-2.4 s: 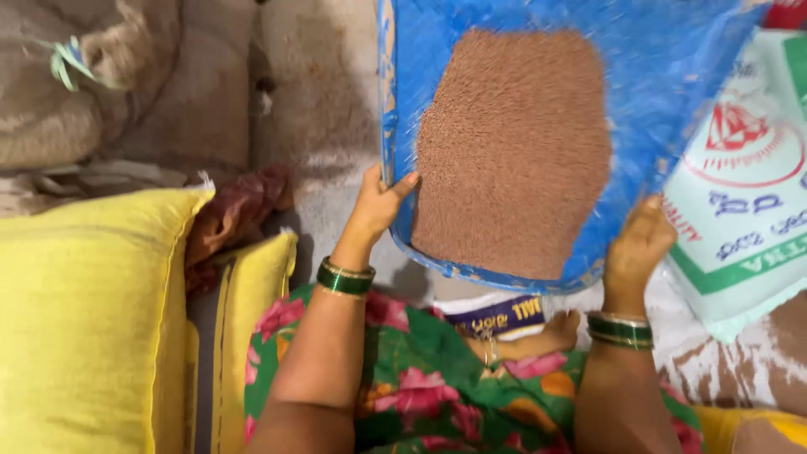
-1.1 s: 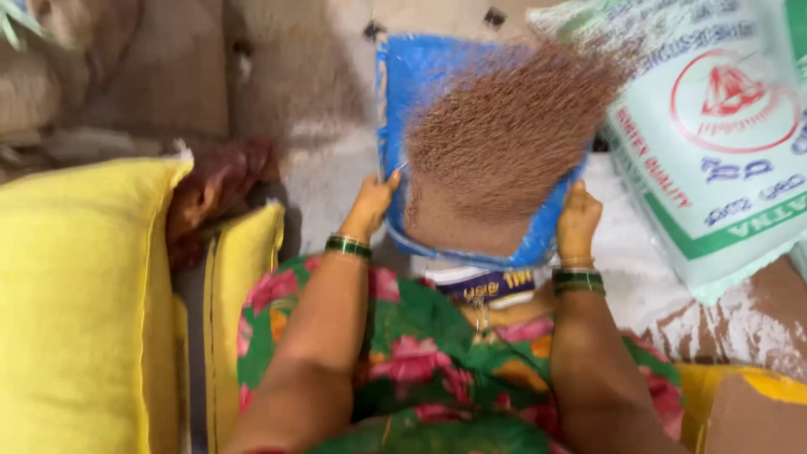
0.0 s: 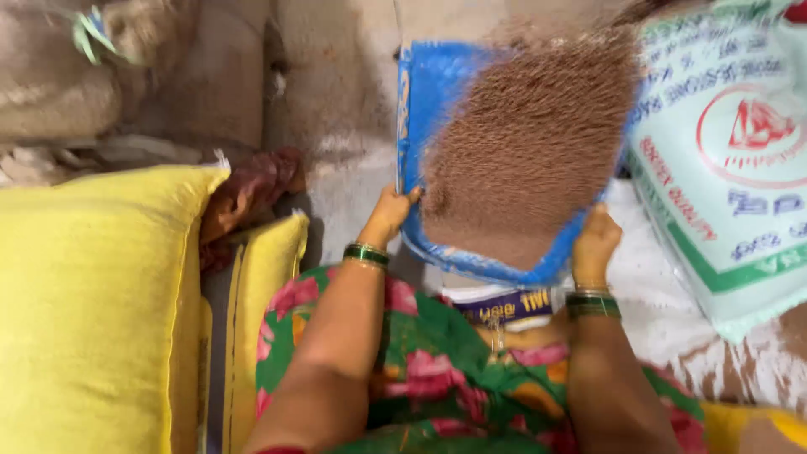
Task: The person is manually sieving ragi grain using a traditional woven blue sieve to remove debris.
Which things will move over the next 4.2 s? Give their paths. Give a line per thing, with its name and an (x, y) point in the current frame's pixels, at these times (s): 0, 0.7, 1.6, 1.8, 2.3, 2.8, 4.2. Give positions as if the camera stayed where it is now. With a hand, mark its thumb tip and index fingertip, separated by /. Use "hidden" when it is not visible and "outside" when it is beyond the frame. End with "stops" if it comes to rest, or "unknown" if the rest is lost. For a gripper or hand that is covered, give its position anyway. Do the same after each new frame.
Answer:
blue woven winnowing sieve with ragi grain: (511, 158) (497, 175) (519, 136) (499, 183) (501, 182) (499, 178) (526, 246)
left hand: (419, 180)/(418, 172) (418, 183)/(417, 181) (420, 178)/(421, 166) (417, 194)/(416, 187) (422, 193)/(418, 184) (416, 196)/(415, 187) (442, 219)/(441, 208)
right hand: (609, 199)/(595, 226) (595, 193)/(583, 222) (623, 197)/(605, 225) (592, 201)/(581, 230) (599, 199)/(587, 227) (590, 211)/(581, 237) (633, 275)/(627, 306)

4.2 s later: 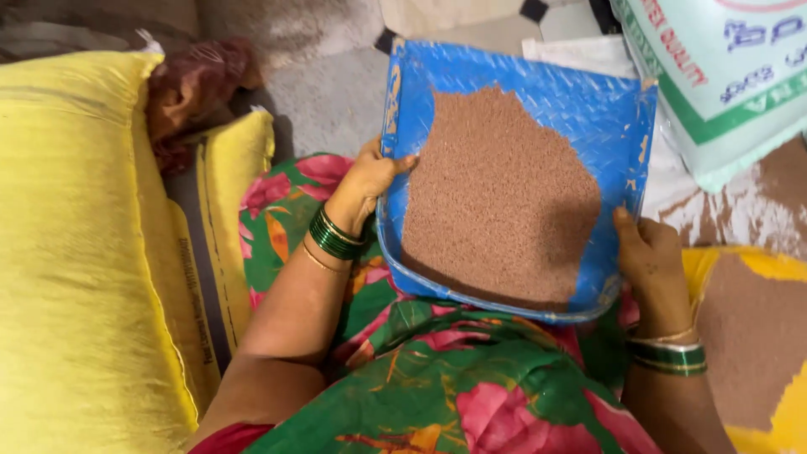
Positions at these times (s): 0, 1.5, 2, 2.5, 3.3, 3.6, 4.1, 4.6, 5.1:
blue woven winnowing sieve with ragi grain: (512, 183) (501, 169) (500, 169) (501, 165) (506, 161) (503, 156) (502, 156) (504, 156) (501, 149)
left hand: (416, 157)/(414, 141) (420, 152)/(417, 123) (419, 148)/(416, 118) (420, 141)/(417, 118) (418, 135)/(418, 124) (416, 140)/(415, 119) (415, 139)/(415, 114) (410, 130)/(415, 118) (410, 130)/(412, 109)
right hand: (629, 212)/(618, 243) (472, 117)/(466, 109) (452, 118)/(448, 115) (485, 79)/(490, 64) (546, 247)/(534, 236) (504, 191)/(474, 163) (544, 252)/(542, 254) (494, 248)/(456, 230) (504, 153)/(498, 119)

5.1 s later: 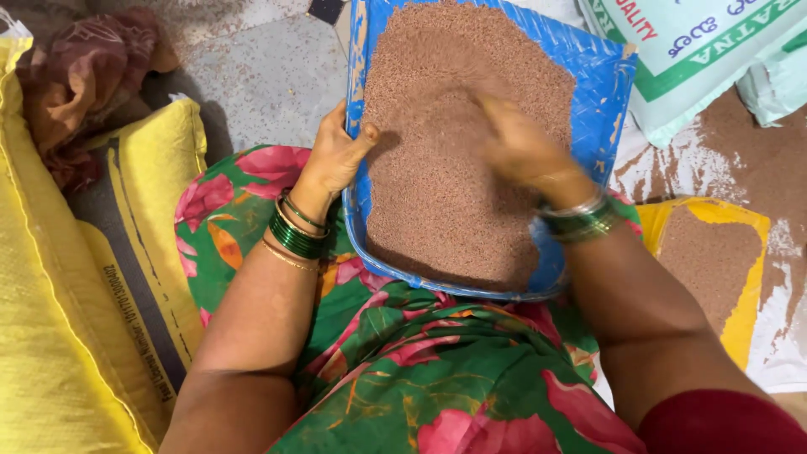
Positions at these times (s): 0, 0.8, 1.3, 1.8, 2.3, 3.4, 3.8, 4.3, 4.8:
left hand: (378, 127)/(376, 97) (391, 118)/(386, 92) (396, 127)/(387, 94) (397, 126)/(387, 90) (403, 116)/(394, 86) (391, 101)/(384, 79) (392, 99)/(386, 79) (386, 99)/(383, 79) (385, 97)/(379, 96)
right hand: (484, 144)/(476, 106) (495, 252)/(465, 234) (508, 173)/(484, 140) (478, 210)/(444, 201) (543, 136)/(538, 104) (571, 123)/(537, 110) (530, 155)/(491, 149) (489, 161)/(454, 147) (480, 118)/(443, 86)

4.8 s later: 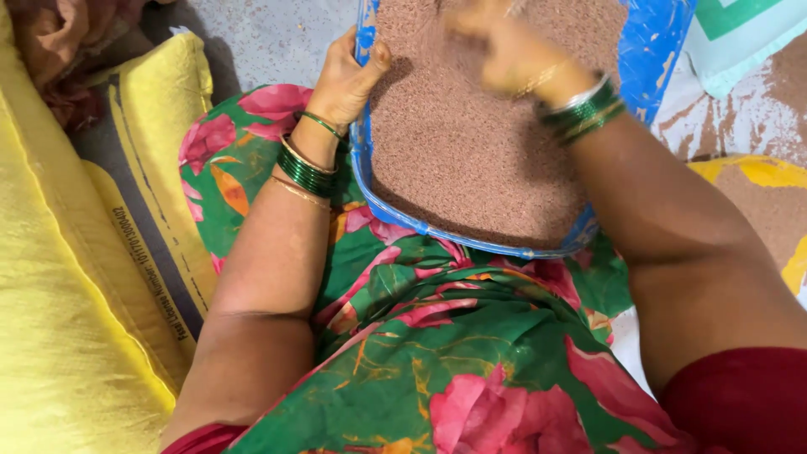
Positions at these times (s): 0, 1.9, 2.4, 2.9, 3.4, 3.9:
left hand: (390, 50)/(386, 50) (378, 38)/(384, 40) (377, 38)/(381, 43) (384, 37)/(385, 36) (384, 31)/(387, 14) (389, 24)/(385, 27)

